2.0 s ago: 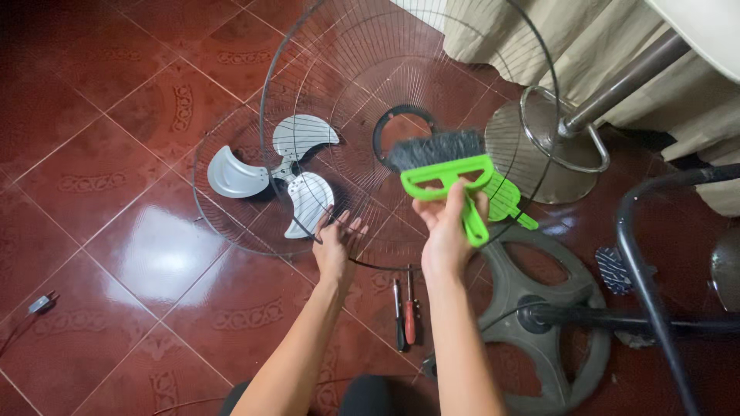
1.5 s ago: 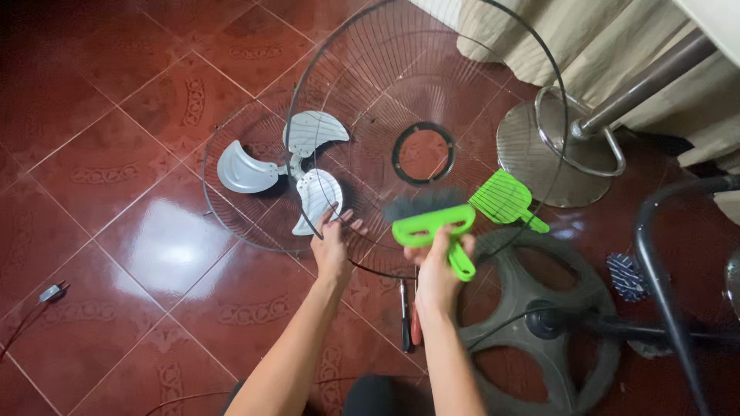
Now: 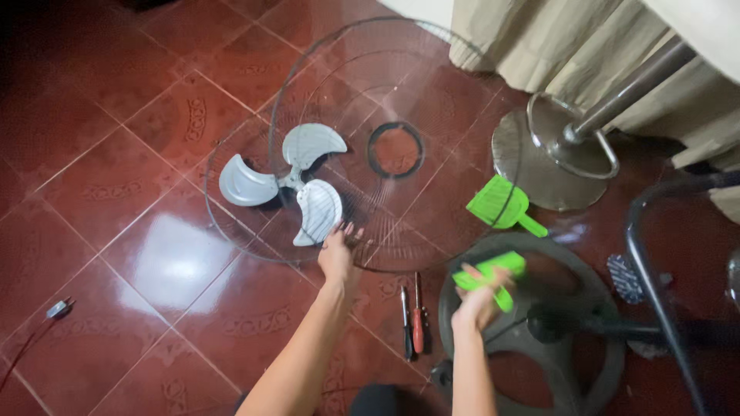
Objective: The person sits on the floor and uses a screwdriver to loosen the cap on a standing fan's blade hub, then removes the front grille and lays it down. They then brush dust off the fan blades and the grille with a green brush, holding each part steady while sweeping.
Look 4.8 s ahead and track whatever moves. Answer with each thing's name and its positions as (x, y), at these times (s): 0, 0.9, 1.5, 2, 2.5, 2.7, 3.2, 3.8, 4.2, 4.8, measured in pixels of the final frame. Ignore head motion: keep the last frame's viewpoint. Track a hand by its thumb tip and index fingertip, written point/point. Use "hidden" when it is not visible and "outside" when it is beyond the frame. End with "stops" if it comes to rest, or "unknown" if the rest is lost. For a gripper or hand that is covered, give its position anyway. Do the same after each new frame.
black wire fan grille with open center ring: (395, 148) (405, 139) (410, 147) (391, 148) (415, 151) (433, 157) (426, 141) (419, 143) (422, 138) (427, 142)
green hand brush with dark bristles: (490, 274) (442, 196) (437, 203) (465, 259) (518, 259) (477, 253) (486, 298) (399, 274) (432, 210) (408, 237)
left hand: (339, 232)/(342, 221) (340, 234)/(342, 221) (339, 237)/(344, 224) (314, 225)/(321, 213) (307, 190)/(317, 179) (310, 179)/(312, 171) (345, 217)/(348, 202) (348, 234)/(351, 219) (354, 231)/(353, 216) (353, 227)/(353, 211)
right hand: (506, 269)/(500, 263) (449, 210)/(451, 207) (443, 219)/(444, 217) (481, 274)/(476, 267) (513, 255)/(525, 258) (487, 261)/(486, 257) (494, 297)/(490, 285) (413, 274)/(406, 273) (446, 223)/(442, 217) (422, 241)/(416, 238)

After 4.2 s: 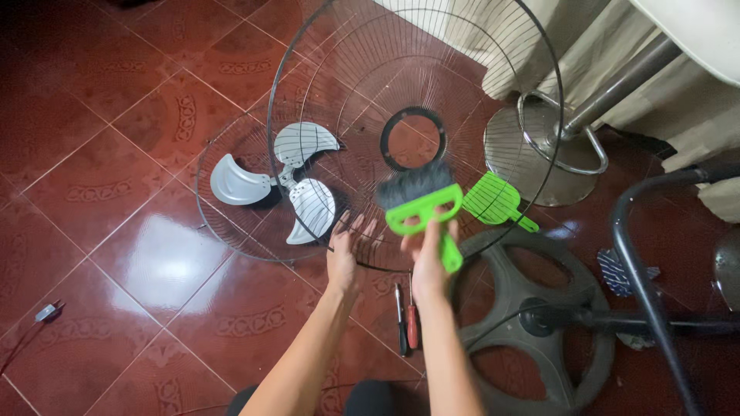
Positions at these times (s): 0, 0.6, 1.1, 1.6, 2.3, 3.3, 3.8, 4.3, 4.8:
black wire fan grille with open center ring: (414, 135) (419, 139) (391, 129) (408, 138) (403, 121) (422, 141) (385, 134) (412, 144) (399, 130)
green hand brush with dark bristles: (424, 207) (401, 234) (522, 258) (448, 248) (407, 271) (421, 219) (532, 249) (461, 248) (440, 184)
left hand: (347, 229)/(346, 213) (346, 225)/(346, 209) (303, 206)/(310, 193) (343, 227)/(341, 211) (333, 215)/(328, 191) (345, 223)/(341, 206) (300, 205)/(299, 186) (324, 219)/(327, 212) (326, 224)/(326, 207)
right hand: (438, 219)/(434, 214) (415, 238)/(409, 234) (510, 252)/(524, 258) (453, 255)/(455, 248) (422, 266)/(419, 264) (435, 226)/(435, 220) (517, 241)/(534, 249) (465, 251)/(471, 253) (460, 198)/(452, 186)

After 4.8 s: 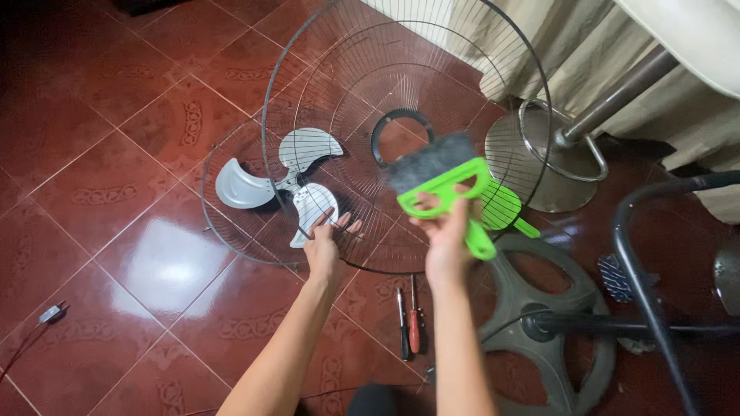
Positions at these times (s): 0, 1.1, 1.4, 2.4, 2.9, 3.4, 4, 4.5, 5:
black wire fan grille with open center ring: (404, 136) (404, 154) (395, 139) (404, 159) (401, 140) (408, 151) (425, 154) (391, 110) (397, 184)
green hand brush with dark bristles: (444, 190) (422, 211) (404, 270) (485, 274) (414, 215) (443, 198) (430, 225) (501, 181) (511, 207)
left hand: (330, 227)/(330, 212) (324, 236)/(326, 222) (320, 226)/(322, 211) (308, 221)/(309, 210) (307, 212)/(306, 203) (313, 217)/(313, 206) (320, 212)/(320, 201) (294, 193)/(294, 171) (312, 275)/(319, 225)
right hand: (463, 204)/(455, 192) (440, 224)/(432, 217) (422, 260)/(417, 258) (485, 276)/(487, 277) (421, 227)/(425, 220) (453, 216)/(455, 210) (441, 236)/(441, 235) (550, 187)/(512, 166) (514, 212)/(519, 191)

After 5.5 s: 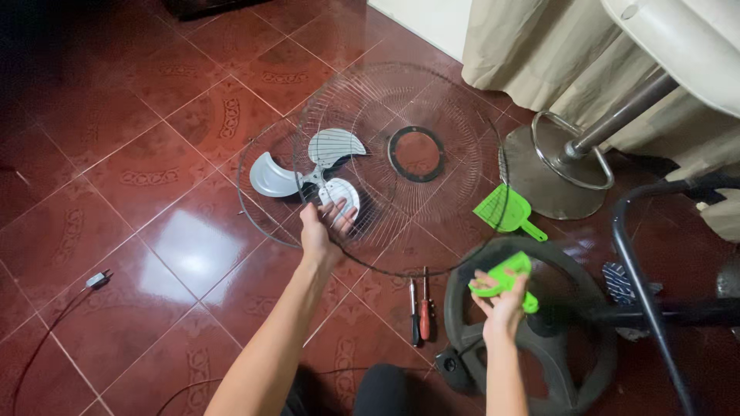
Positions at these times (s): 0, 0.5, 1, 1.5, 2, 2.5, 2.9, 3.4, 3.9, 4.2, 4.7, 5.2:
black wire fan grille with open center ring: (409, 159) (423, 153) (416, 126) (417, 135) (416, 148) (412, 134) (412, 144) (408, 152) (404, 131) (416, 135) (397, 137) (398, 147)
green hand brush with dark bristles: (502, 275) (441, 224) (495, 196) (486, 260) (459, 314) (477, 233) (507, 206) (495, 187) (491, 269) (462, 227) (501, 224) (465, 307)
left hand: (307, 205)/(330, 202) (320, 205)/(334, 212) (315, 193)/(331, 203) (324, 205)/(340, 209) (325, 212)/(340, 222) (334, 234)/(354, 234) (287, 205)/(313, 209) (303, 211)/(325, 224) (300, 207)/(324, 220) (317, 214)/(339, 229) (311, 226)/(335, 237) (318, 235)/(342, 244)
right hand: (524, 275)/(502, 269) (465, 229)/(455, 226) (508, 216)/(501, 206) (504, 272)/(508, 265) (471, 307)/(471, 305) (495, 233)/(475, 228) (526, 208)/(512, 216) (518, 206)/(506, 188) (509, 277)/(504, 264) (481, 242)/(478, 231) (513, 246)/(515, 237) (477, 308)/(477, 307)

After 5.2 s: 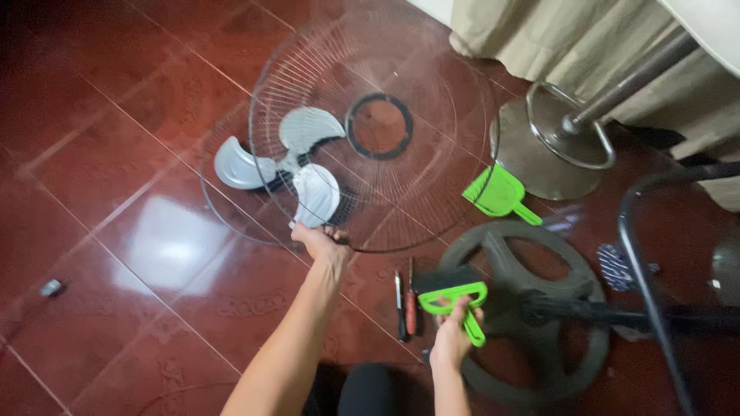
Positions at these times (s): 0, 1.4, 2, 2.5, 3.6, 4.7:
black wire fan grille with open center ring: (377, 126) (370, 117) (388, 120) (390, 128) (392, 135) (367, 116)
green hand brush with dark bristles: (452, 297) (435, 244) (429, 209) (456, 181) (498, 196) (466, 276)
left hand: (293, 227)/(320, 236) (274, 211)/(303, 224) (290, 214)/(315, 226) (292, 221)/(318, 231) (278, 206)/(297, 221) (279, 217)/(303, 225)
right hand: (465, 298)/(464, 296) (453, 254)/(443, 249) (448, 220)/(441, 214) (471, 202)/(468, 194) (534, 203)/(508, 201) (485, 274)/(480, 271)

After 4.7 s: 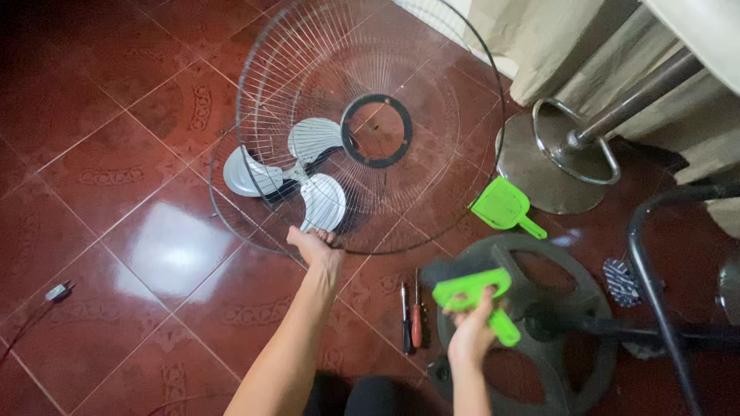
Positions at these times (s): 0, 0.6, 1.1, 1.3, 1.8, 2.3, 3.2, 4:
black wire fan grille with open center ring: (375, 128) (381, 145) (408, 151) (397, 151) (409, 133) (380, 136) (371, 147) (376, 141)
green hand brush with dark bristles: (472, 289) (433, 280) (425, 236) (427, 302) (494, 228) (548, 216) (454, 293) (471, 262)
left hand: (286, 225)/(310, 234) (294, 229)/(315, 239) (308, 235)/(331, 245) (302, 229)/(323, 241) (327, 254)/(357, 251) (277, 213)/(295, 230) (292, 234)/(305, 245) (283, 223)/(298, 239)
right hand: (492, 287)/(486, 283) (447, 287)/(442, 279) (442, 249)/(441, 238) (436, 311)/(438, 301) (522, 238)/(494, 244) (555, 207)/(538, 200) (471, 289)/(471, 290) (479, 279)/(483, 273)

